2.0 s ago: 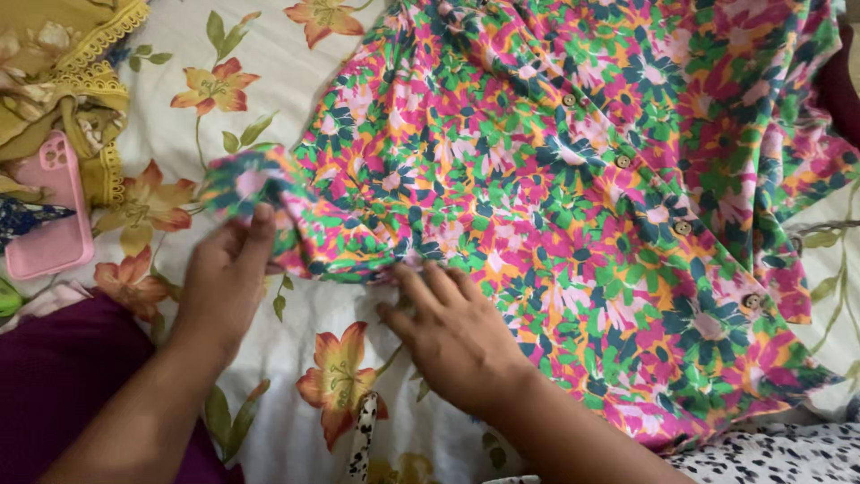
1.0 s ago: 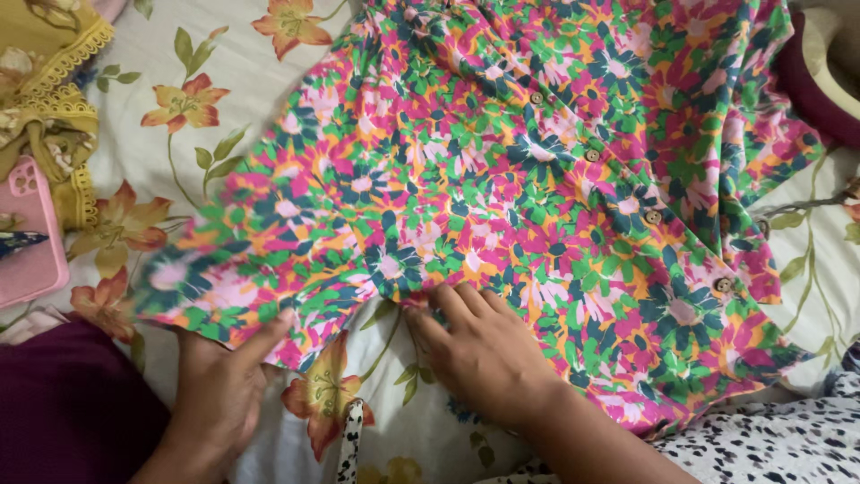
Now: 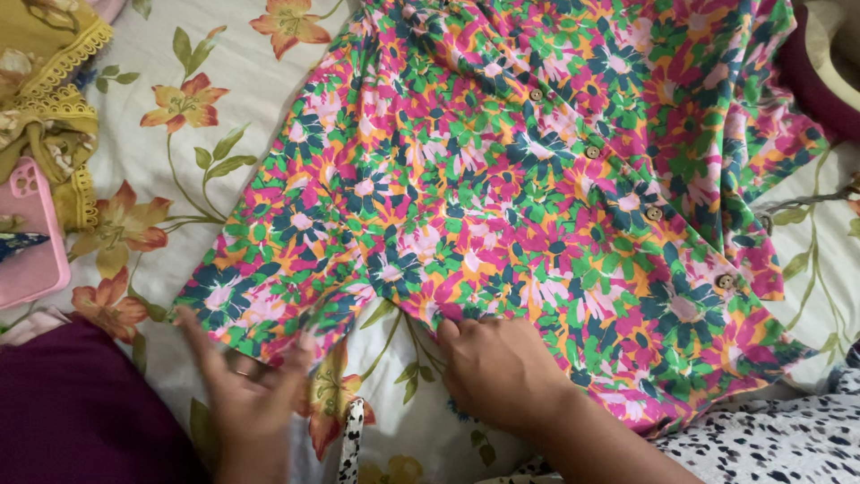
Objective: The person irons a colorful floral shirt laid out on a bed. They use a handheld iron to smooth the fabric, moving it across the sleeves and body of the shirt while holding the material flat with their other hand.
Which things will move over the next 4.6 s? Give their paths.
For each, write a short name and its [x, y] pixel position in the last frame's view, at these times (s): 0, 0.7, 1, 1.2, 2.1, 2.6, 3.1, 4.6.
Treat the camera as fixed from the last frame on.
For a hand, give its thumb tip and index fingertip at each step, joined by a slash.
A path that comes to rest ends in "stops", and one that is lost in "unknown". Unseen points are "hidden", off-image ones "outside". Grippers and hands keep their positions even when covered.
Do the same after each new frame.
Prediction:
left hand: [308, 349]/[191, 306] [303, 375]/[224, 355] [409, 278]/[413, 223] [375, 244]/[369, 182] [384, 165]/[390, 121] [448, 179]/[449, 152] [494, 144]/[492, 83] [393, 141]/[369, 96]
right hand: [457, 360]/[458, 342] [465, 382]/[480, 366] [462, 362]/[486, 349] [467, 377]/[498, 369] [467, 408]/[491, 395] [470, 410]/[494, 400] stops

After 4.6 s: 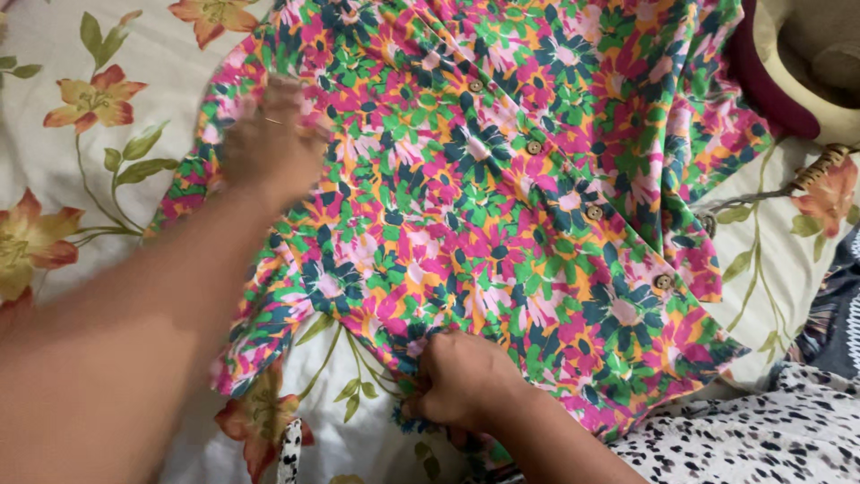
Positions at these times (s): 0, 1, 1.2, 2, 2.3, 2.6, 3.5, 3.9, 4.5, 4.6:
cream iron with maroon handle: [800, 74] [800, 74] [800, 74] [800, 74] [800, 74] [800, 74] [626, 222] [533, 300] [444, 209] [438, 223]
left hand: [327, 130]/[296, 80] [325, 88]/[294, 41] [440, 171]/[449, 112] [381, 202]/[344, 142] [365, 247]/[343, 186] [363, 242]/[344, 182] [361, 244]/[343, 182] [360, 241]/[342, 182] [359, 242]/[339, 178] [360, 243]/[337, 178]
right hand: [414, 412]/[439, 403] [414, 414]/[437, 401] [410, 411]/[436, 402] [411, 413]/[439, 408] [422, 404]/[446, 408] [661, 160]/[655, 159] [688, 138]/[712, 133] [531, 286]/[570, 288] [439, 189]/[484, 183] [437, 203]/[474, 194]

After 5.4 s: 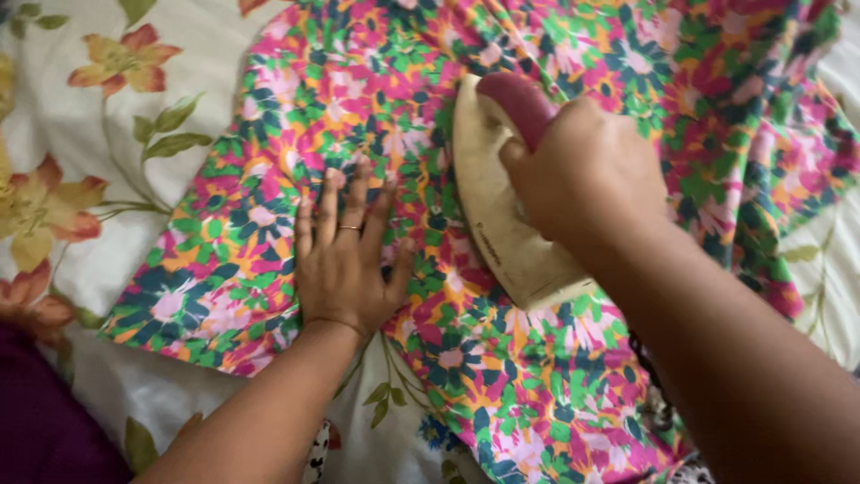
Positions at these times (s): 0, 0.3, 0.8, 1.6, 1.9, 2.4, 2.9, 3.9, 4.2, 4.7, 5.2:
cream iron with maroon handle: [521, 195] [515, 171] [504, 170] [485, 230] [449, 249] [393, 237] [353, 238] [351, 242] [360, 267] [343, 224] [430, 99]
left hand: [407, 240]/[391, 172] [411, 244]/[377, 172] [409, 241]/[372, 171] [286, 287]/[284, 220] [287, 275]/[289, 212] [288, 276]/[281, 204] [288, 275]/[276, 201] [292, 274]/[268, 197] stops
right hand: [509, 149]/[563, 145] [492, 123]/[550, 115] [486, 120]/[538, 117] [468, 198]/[513, 209] [451, 230]/[491, 224] [395, 214]/[431, 218] [358, 225]/[402, 215] [354, 222]/[400, 211] [376, 256]/[415, 263] [357, 223]/[398, 222] [425, 58]/[478, 40]

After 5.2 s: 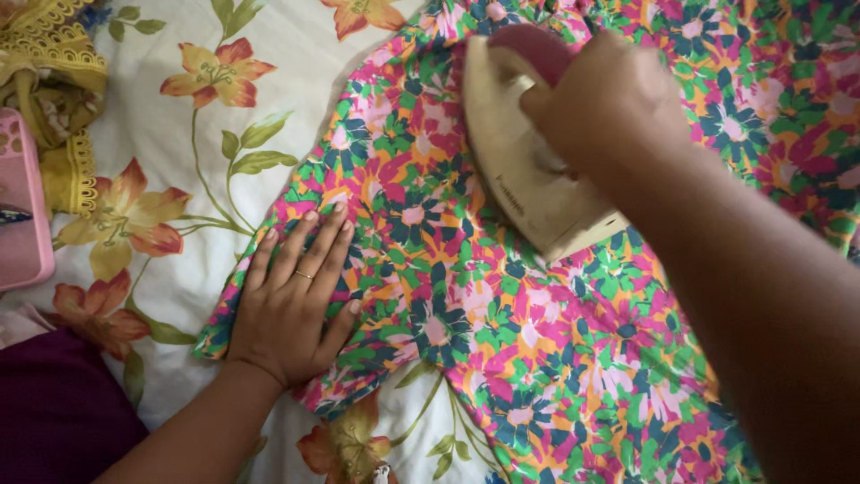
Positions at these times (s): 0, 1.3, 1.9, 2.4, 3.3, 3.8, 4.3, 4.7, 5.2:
cream iron with maroon handle: [535, 148] [534, 168] [505, 130] [438, 225] [588, 235] [595, 240] [575, 213] [575, 159] [582, 172]
right hand: [528, 99]/[585, 83] [535, 132]/[575, 127] [495, 90]/[526, 84] [422, 205]/[457, 187] [596, 208]/[638, 211] [596, 179]/[629, 251] [572, 145]/[631, 168] [567, 86]/[620, 115] [578, 92]/[656, 109]

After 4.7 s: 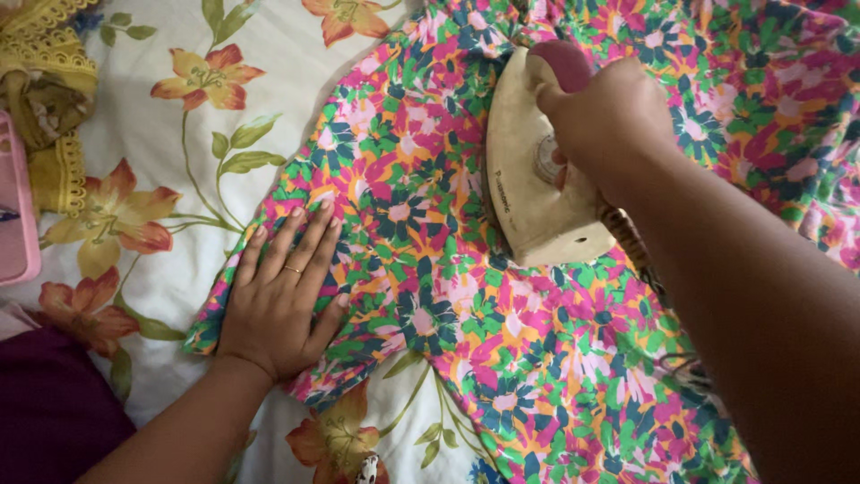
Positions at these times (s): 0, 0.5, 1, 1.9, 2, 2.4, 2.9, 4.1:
cream iron with maroon handle: [548, 159] [555, 170] [563, 176] [480, 333] [466, 312] [504, 357] [689, 360] [529, 415]
right hand: [540, 92]/[587, 119] [549, 97]/[618, 113] [543, 128]/[584, 146] [462, 329]/[496, 313] [447, 306]/[480, 288] [498, 357]/[538, 347] [688, 331]/[736, 334] [550, 462]/[558, 422]

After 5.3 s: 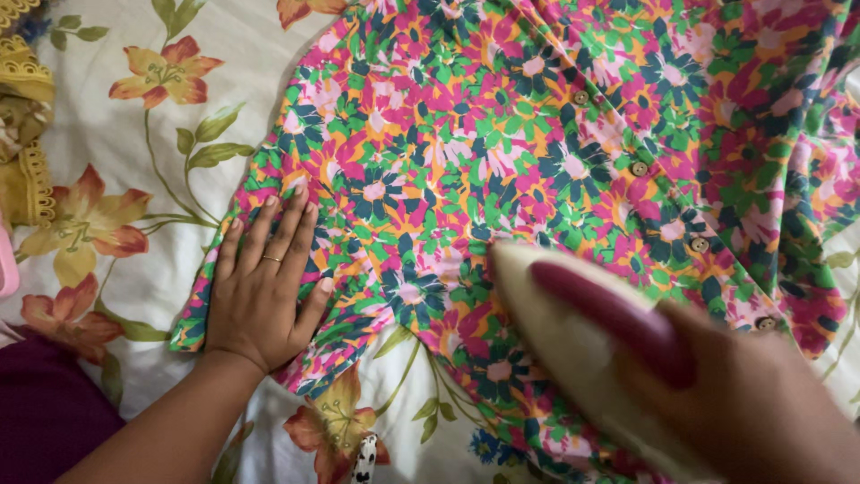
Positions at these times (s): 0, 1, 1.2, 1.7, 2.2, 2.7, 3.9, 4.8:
cream iron with maroon handle: [611, 352] [501, 337] [504, 347] [572, 203] [462, 207] [488, 314] [480, 210] [509, 361]
right hand: [624, 365]/[649, 333] [503, 343]/[523, 331] [516, 354]/[541, 331] [554, 170]/[603, 196] [433, 186]/[466, 179] [492, 313]/[521, 295] [454, 192]/[481, 182] [524, 384]/[551, 354]

